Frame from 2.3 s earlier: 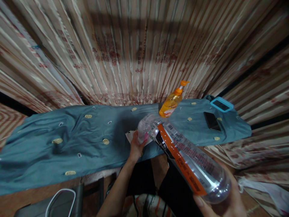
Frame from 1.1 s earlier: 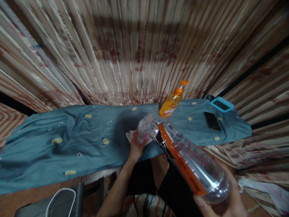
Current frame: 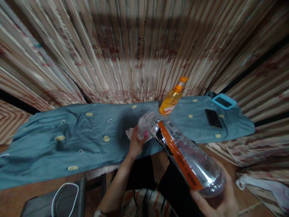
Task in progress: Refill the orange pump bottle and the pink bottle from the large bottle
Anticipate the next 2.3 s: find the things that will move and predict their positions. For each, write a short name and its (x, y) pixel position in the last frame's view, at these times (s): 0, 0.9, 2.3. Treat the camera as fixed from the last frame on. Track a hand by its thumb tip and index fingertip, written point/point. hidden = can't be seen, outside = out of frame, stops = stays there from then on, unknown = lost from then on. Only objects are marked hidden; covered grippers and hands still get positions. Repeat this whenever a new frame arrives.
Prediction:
left hand: (148, 135)/(141, 127) (149, 128)/(143, 113) (130, 119)/(137, 114)

